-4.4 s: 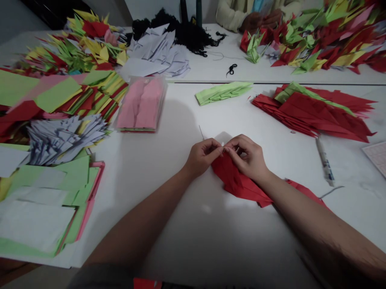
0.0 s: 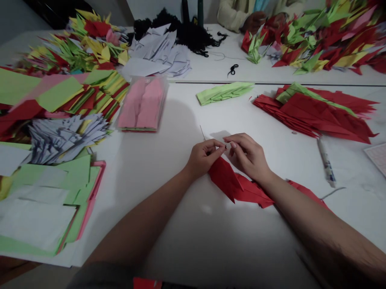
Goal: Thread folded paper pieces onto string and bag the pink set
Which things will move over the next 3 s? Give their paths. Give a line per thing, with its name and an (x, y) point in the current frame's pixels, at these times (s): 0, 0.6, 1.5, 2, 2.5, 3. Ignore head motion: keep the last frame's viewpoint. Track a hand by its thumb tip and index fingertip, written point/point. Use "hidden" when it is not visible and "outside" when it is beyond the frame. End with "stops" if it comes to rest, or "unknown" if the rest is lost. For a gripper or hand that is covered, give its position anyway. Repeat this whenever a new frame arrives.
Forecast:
right hand: (233, 145)/(224, 142) (229, 150)/(225, 148) (234, 146)/(229, 146) (230, 150)/(223, 147) (229, 150)/(225, 148) (230, 150)/(226, 150)

